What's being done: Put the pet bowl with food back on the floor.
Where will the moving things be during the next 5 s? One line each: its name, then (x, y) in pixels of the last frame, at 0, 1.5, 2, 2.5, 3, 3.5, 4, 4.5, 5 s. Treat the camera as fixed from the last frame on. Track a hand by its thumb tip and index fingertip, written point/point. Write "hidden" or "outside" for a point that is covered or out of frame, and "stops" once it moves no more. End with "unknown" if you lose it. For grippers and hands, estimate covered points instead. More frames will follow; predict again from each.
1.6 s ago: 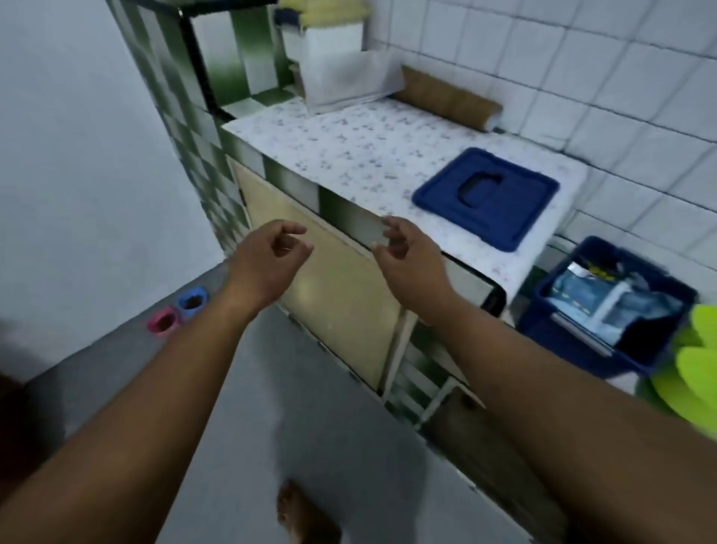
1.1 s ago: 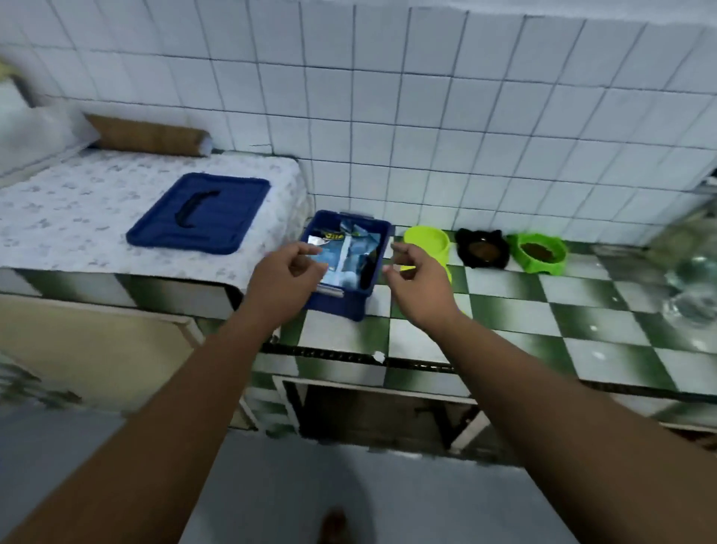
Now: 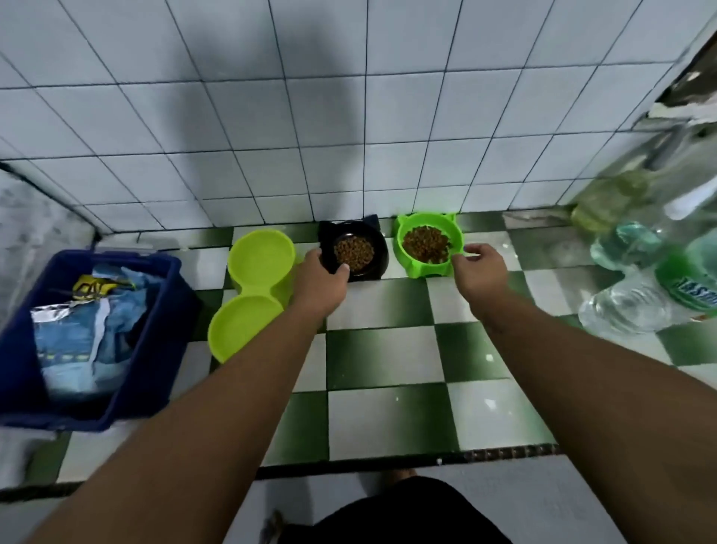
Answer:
black cat-ear pet bowl: (354, 250) (374, 272) (360, 260) (116, 408) outside outside outside outside outside
green cat-ear pet bowl: (427, 243) (448, 270) (439, 256) (287, 293) outside outside outside outside outside
left hand: (345, 263)/(322, 251) (342, 278)/(328, 271) (323, 268)/(316, 242) (79, 413)/(76, 371) outside outside outside outside outside
right hand: (454, 255)/(462, 250) (475, 274)/(478, 264) (469, 259)/(470, 245) (335, 296)/(333, 266) outside outside outside outside outside

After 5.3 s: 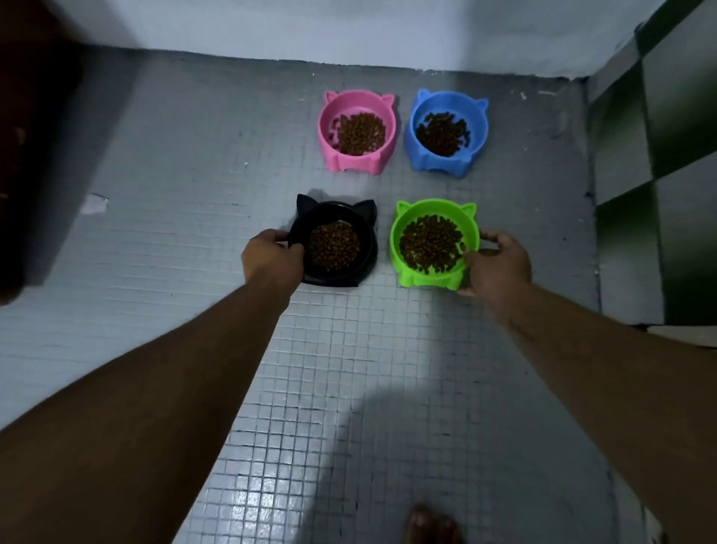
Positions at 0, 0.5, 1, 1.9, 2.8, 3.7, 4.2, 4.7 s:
left hand: (302, 249)/(297, 242) (313, 234)/(293, 217) (308, 207)/(288, 143) unknown
right hand: (463, 255)/(469, 235) (454, 244)/(475, 230) (597, 134)/(636, 77) unknown

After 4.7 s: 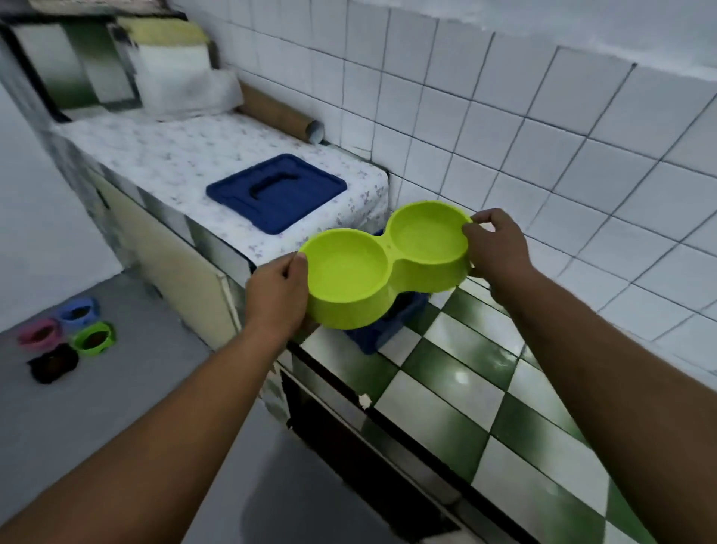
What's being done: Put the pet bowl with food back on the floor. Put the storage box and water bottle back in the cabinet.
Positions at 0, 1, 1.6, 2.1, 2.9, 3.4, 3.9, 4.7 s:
lime double pet bowl: (388, 258) outside outside outside outside outside stops
left hand: (297, 253)/(304, 283) outside outside outside outside outside outside outside
right hand: (467, 227)/(467, 224) outside outside outside outside outside outside outside/(6, 195)

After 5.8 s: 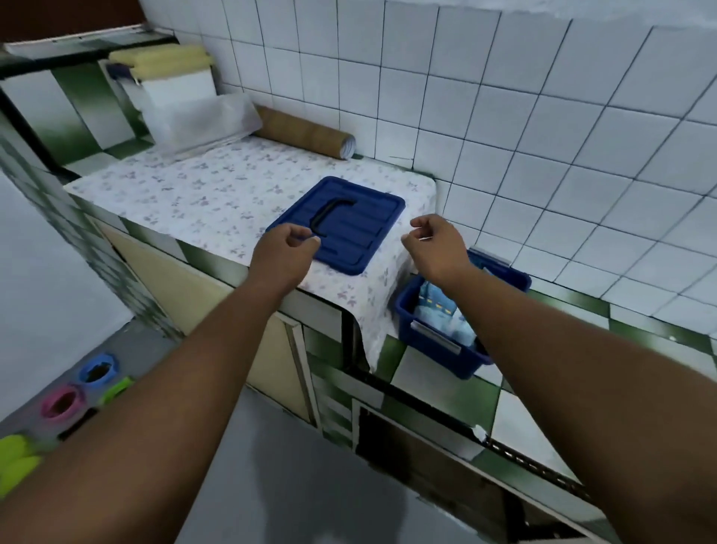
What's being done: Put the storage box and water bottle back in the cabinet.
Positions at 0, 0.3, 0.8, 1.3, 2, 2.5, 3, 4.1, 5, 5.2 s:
blue box lid with handle: (338, 221) (338, 221) (339, 233) (426, 242) (458, 296) (456, 301) (451, 303) (457, 298) (496, 332) (504, 374)
blue plastic storage box: (454, 317) (454, 317) (454, 317) (454, 317) (454, 317) (454, 317) (454, 317) (454, 311) (492, 349) (498, 389)
left hand: (318, 233)/(313, 234) (285, 220)/(276, 216) (275, 221)/(272, 220) (366, 226)/(365, 227) (394, 278)/(400, 287) (396, 292)/(395, 293) (409, 328)/(410, 329) (434, 330)/(433, 334) (432, 311)/(432, 310) (436, 346)/(439, 339)
right hand: (407, 233)/(412, 225) (405, 206)/(409, 199) (400, 210)/(405, 213) (499, 224)/(496, 219) (531, 276)/(529, 276) (525, 276)/(525, 277) (493, 248)/(498, 250) (489, 257)/(486, 262) (553, 336)/(565, 341) (571, 391)/(588, 401)

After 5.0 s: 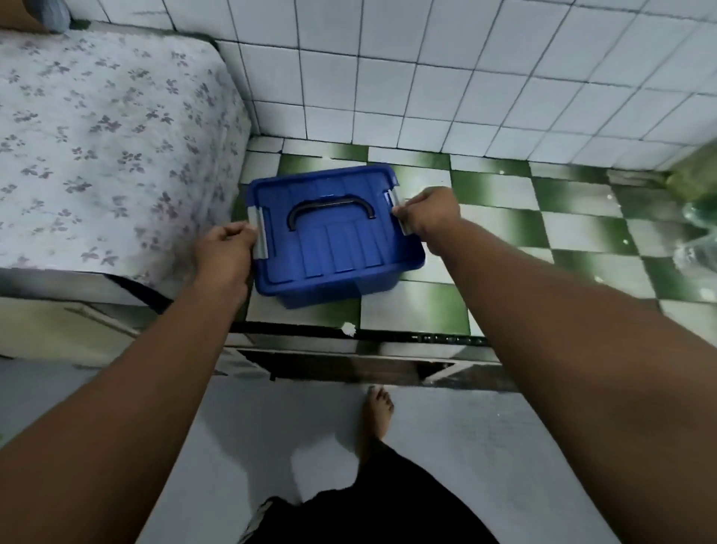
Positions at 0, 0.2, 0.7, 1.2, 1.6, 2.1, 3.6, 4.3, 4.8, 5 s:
blue box lid with handle: (333, 225) (342, 275) (360, 427) (363, 436) (350, 363) (345, 345) (348, 352) stops
blue plastic storage box: (335, 245) (345, 286) (362, 416) (361, 435) (350, 362) (344, 348) (343, 355) stops
clear water bottle with green label: (699, 255) (699, 255) (699, 255) (699, 255) (699, 255) (699, 255) (699, 255) (699, 255) outside outside
left hand: (254, 225)/(254, 225) (267, 266)/(269, 257) (275, 402)/(275, 378) (306, 426)/(305, 415) (327, 367)/(313, 347) (330, 353)/(317, 333) (547, 367)/(541, 331) outside outside outside
right hand: (391, 209)/(404, 210) (413, 261)/(427, 266) (445, 422)/(458, 429) (409, 434)/(418, 437) (385, 367)/(385, 358) (364, 352)/(375, 336) (595, 397)/(632, 371) outside outside outside

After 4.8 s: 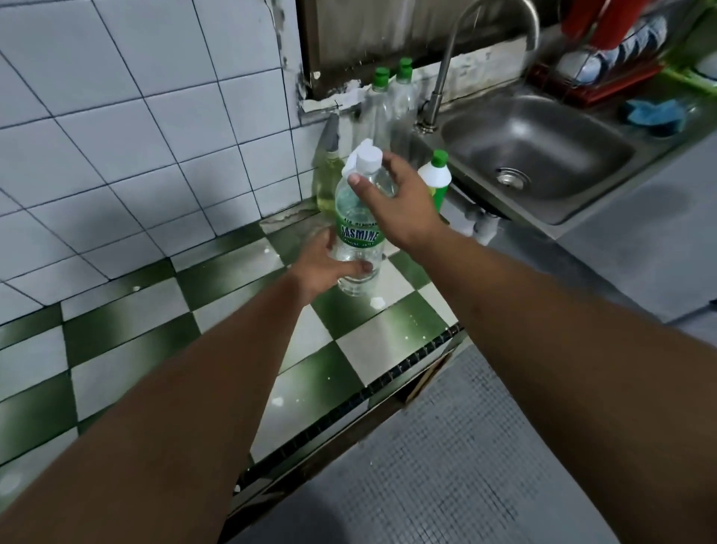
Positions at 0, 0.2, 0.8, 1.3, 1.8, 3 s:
clear water bottle with green label: (361, 222) (361, 224) (351, 256) (240, 420) outside (205, 482)
left hand: (372, 270)/(360, 239) (373, 263)/(363, 232) (364, 293)/(353, 266) (265, 484)/(250, 433) outside (221, 503)/(208, 487)
right hand: (350, 178)/(371, 158) (363, 175)/(367, 167) (345, 205)/(348, 193) (166, 429)/(185, 369) outside (191, 489)/(192, 477)

